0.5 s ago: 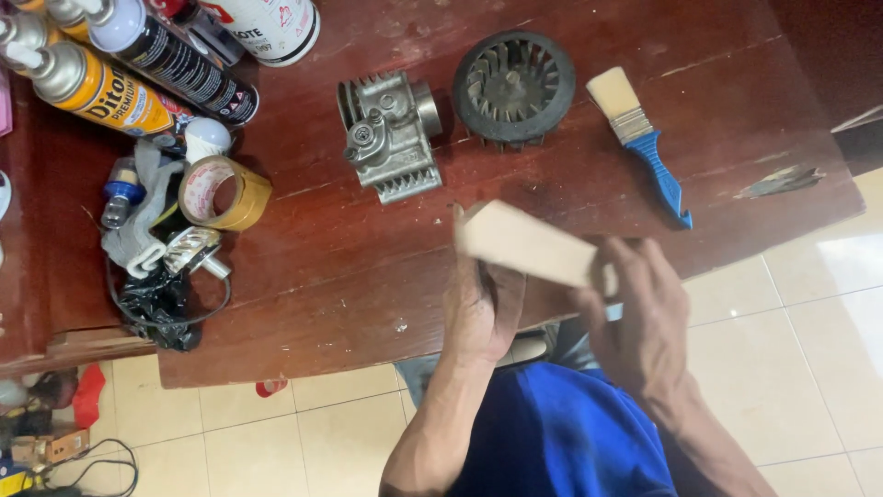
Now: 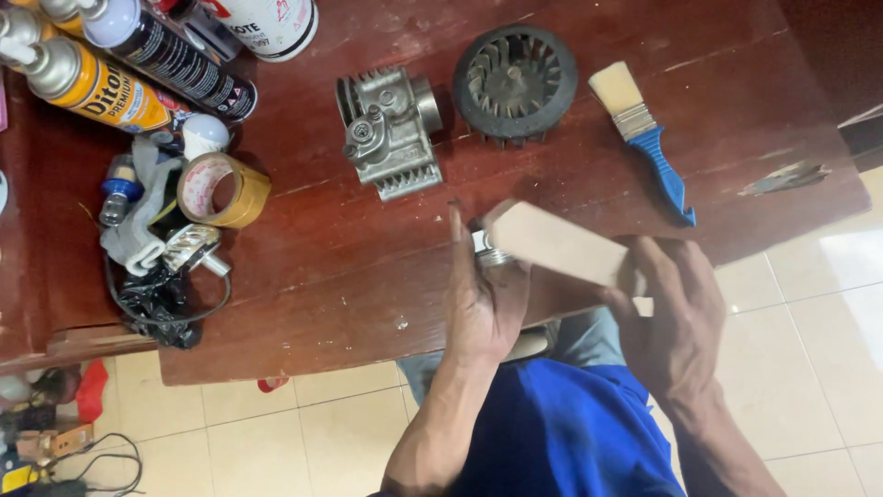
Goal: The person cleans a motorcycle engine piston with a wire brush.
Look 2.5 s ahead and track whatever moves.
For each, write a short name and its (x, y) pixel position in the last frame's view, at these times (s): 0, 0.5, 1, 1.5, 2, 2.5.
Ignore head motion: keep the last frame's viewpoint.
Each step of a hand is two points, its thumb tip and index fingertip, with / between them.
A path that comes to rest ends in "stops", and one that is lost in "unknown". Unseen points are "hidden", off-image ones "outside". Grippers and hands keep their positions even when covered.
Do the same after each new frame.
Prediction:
wooden-handled wire brush: (566, 248) (527, 245) (536, 263) (666, 234) (576, 245) (471, 233)
metal engine piston: (491, 247) (495, 239) (499, 229) (467, 247) (476, 255) (469, 258)
left hand: (458, 238)/(471, 207) (443, 238)/(463, 214) (448, 231)/(479, 234) (421, 233)/(464, 222) (426, 237)/(468, 232) (442, 233)/(467, 207)
right hand: (594, 284)/(625, 239) (571, 274)/(604, 226) (574, 291)/(606, 243) (683, 284)/(707, 250) (609, 299)/(613, 250) (529, 292)/(534, 222)

